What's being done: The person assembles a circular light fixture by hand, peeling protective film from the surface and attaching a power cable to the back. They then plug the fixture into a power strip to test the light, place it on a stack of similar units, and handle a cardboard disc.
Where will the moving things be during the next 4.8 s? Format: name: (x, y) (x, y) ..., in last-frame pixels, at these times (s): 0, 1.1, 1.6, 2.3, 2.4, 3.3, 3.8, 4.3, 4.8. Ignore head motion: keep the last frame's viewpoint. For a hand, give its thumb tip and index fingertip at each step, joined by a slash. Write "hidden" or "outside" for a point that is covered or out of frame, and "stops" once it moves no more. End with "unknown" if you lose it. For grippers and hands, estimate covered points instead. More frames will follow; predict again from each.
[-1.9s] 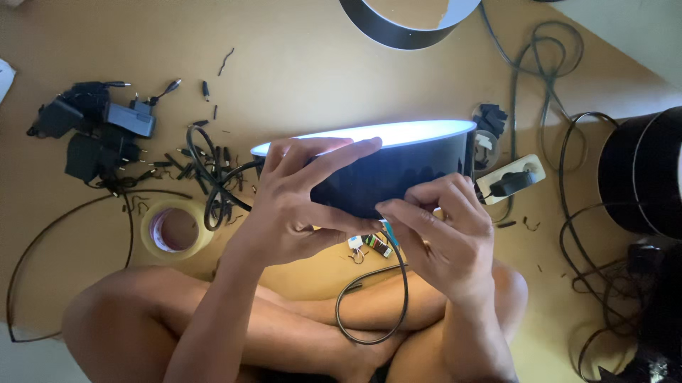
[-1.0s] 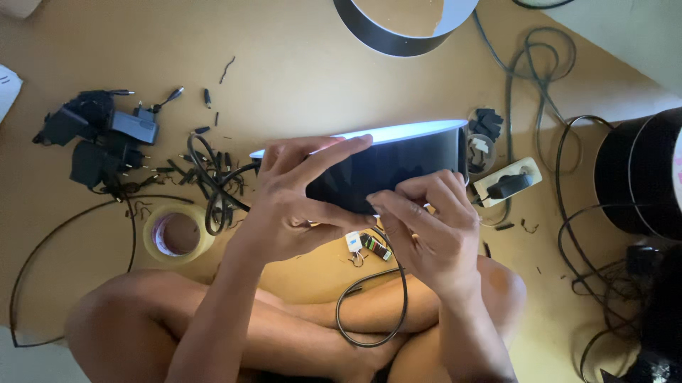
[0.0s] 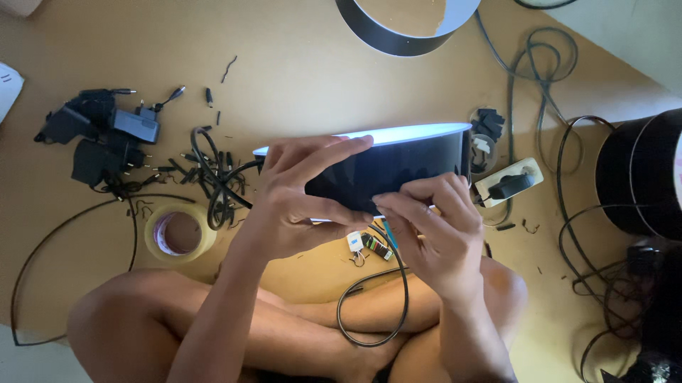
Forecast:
small thin metal blade: hidden hidden hidden (376, 202) (380, 201) (406, 195) (421, 191) (411, 193) (393, 189)
left hand: (372, 216)/(369, 224) (371, 218)/(371, 225) (370, 218)/(370, 222) (371, 213)/(370, 219) (368, 213)/(367, 220) (364, 216)/(367, 217) (372, 212)/(393, 216) (344, 181)/(337, 119) (356, 220)/(356, 142)
right hand: (388, 200)/(381, 198) (386, 198)/(374, 202) (395, 196)/(380, 201) (393, 198)/(382, 200) (391, 200)/(384, 204) (390, 205)/(379, 209) (435, 194)/(432, 192) (424, 194)/(421, 194) (406, 188)/(402, 185)

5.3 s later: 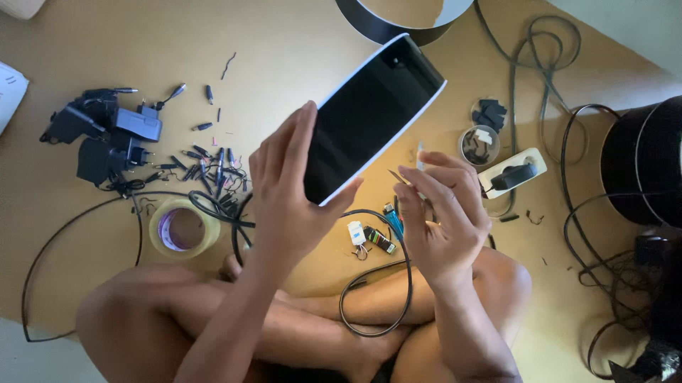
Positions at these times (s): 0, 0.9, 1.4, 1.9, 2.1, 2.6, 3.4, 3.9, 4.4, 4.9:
round black light fixture with cable: (357, 130) (367, 133) (364, 135) (365, 136) (364, 135) (369, 136) (369, 138) (370, 137) (366, 137) (371, 136)
small thin metal blade: (396, 177) (386, 174) (378, 186) (385, 184) (378, 189) (389, 181) (378, 186) (395, 170) (369, 194) (383, 181)
left hand: (363, 176)/(312, 111) (374, 182)/(320, 129) (367, 185)/(316, 130) (374, 184)/(321, 133) (372, 185)/(320, 132) (376, 185)/(324, 134) (376, 189)/(325, 134) (375, 183)/(325, 133) (377, 189)/(320, 135) (380, 190)/(324, 136)
right hand: (404, 183)/(403, 171) (396, 180)/(395, 174) (392, 190)/(383, 186) (397, 187)/(393, 178) (388, 191)/(386, 185) (400, 186)/(395, 181) (393, 196)/(389, 187) (406, 178)/(402, 177) (386, 199)/(375, 193) (397, 190)/(391, 185)

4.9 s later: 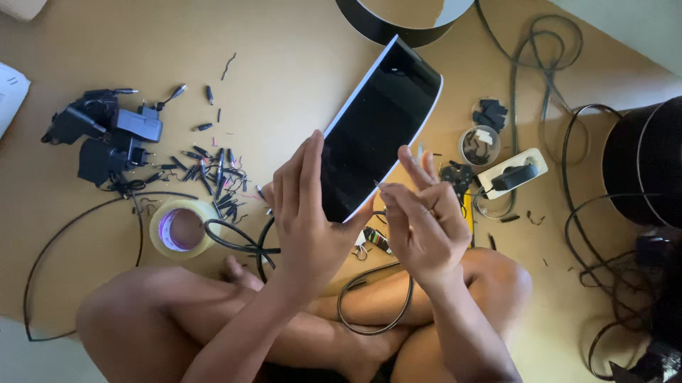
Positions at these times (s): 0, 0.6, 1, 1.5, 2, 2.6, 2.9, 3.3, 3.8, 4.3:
round black light fixture with cable: (364, 139) (354, 140) (362, 145) (360, 137) (357, 160) (353, 140) (340, 137) (327, 116) (337, 122) (361, 123)
small thin metal blade: (377, 184) (366, 203) hidden hidden hidden hidden hidden hidden hidden hidden
left hand: (374, 193)/(317, 140) (363, 191)/(308, 135) (349, 187)/(323, 138) (352, 182)/(348, 133) (382, 261)/(404, 239) (316, 187)/(295, 157) (283, 171)/(263, 140) (255, 151)/(233, 131) (251, 150)/(234, 133) (280, 138)/(266, 108)
right hand: (391, 193)/(385, 188) (383, 205)/(371, 202) (439, 171)/(431, 172) (443, 173)/(437, 168) (437, 185)/(430, 190) (408, 210)/(400, 208) (491, 171)/(506, 146) (424, 158)/(437, 119) (392, 174)/(439, 119) (396, 186)/(457, 131)

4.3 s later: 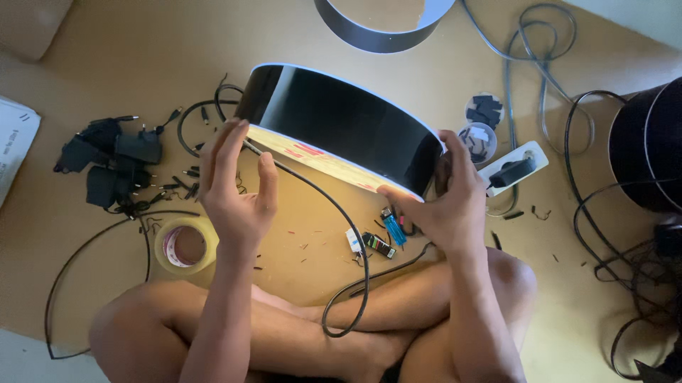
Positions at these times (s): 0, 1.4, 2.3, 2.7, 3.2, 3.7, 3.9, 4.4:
round black light fixture with cable: (341, 130) (334, 141) (330, 129) (330, 126) (334, 116) (332, 134) (334, 130) (343, 132)
left hand: (263, 150)/(245, 123) (262, 169)/(269, 141) (342, 192)/(326, 143) (339, 194)/(295, 123) (339, 208)/(308, 139) (316, 168)/(299, 155) (296, 171)/(302, 146) (337, 196)/(310, 149)
right hand: (384, 189)/(439, 129) (394, 205)/(436, 145) (380, 210)/(410, 157) (368, 203)/(397, 179) (369, 190)/(394, 203) (351, 205)/(373, 195) (353, 202)/(381, 190) (412, 170)/(391, 152)

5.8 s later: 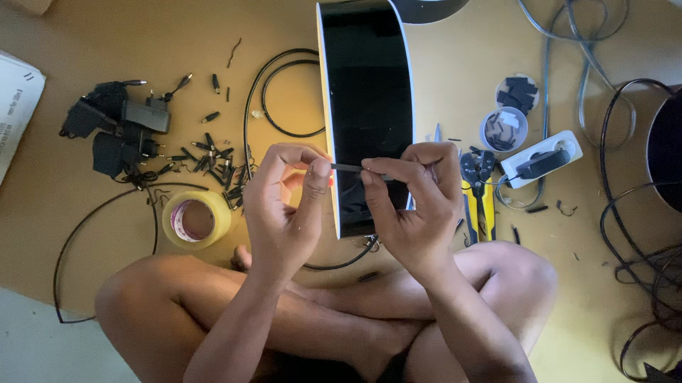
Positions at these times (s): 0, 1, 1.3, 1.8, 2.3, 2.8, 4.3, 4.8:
small thin metal blade: (347, 168) (344, 170) (343, 171) (345, 178) (344, 183) (341, 183) (338, 176) (341, 173)
left hand: (325, 163)/(322, 163) (328, 161)/(324, 168) (325, 162)/(321, 170) (332, 169)/(327, 178) (330, 176)/(325, 182) (326, 175)/(323, 181) (323, 167)/(316, 172) (327, 168)/(320, 173)
right hand: (369, 164)/(368, 158) (362, 166)/(371, 167) (359, 164)/(370, 167) (359, 172)/(374, 174) (360, 177)/(370, 177) (350, 177)/(371, 181) (349, 167)/(366, 170) (355, 169)/(372, 167)

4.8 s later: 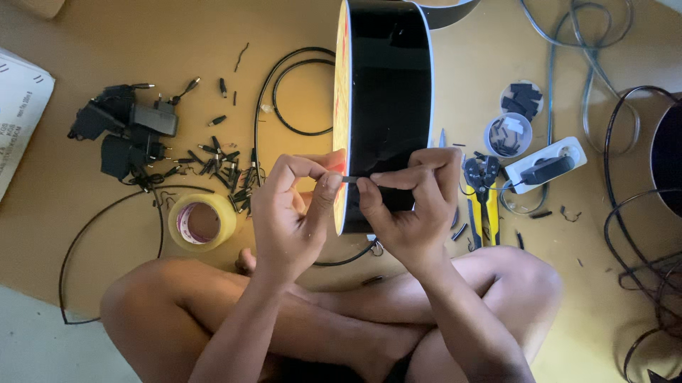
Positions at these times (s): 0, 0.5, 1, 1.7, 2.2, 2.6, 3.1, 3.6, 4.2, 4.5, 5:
left hand: (337, 173)/(329, 178) (341, 173)/(336, 179) (335, 169)/(329, 175) (338, 168)/(332, 174) (343, 172)/(336, 177) (348, 174)/(341, 179) (346, 172)/(341, 178) (339, 175)/(331, 178) (337, 176)/(329, 182) (332, 177)/(323, 185) (362, 202)/(345, 156)
right hand: (364, 175)/(381, 173) (363, 176)/(379, 166) (365, 171)/(378, 172) (366, 170)/(377, 167) (361, 171)/(379, 173) (368, 170)/(387, 169) (367, 172)/(388, 172) (354, 176)/(383, 180) (364, 173)/(384, 175) (360, 177)/(378, 180) (404, 177)/(406, 179)

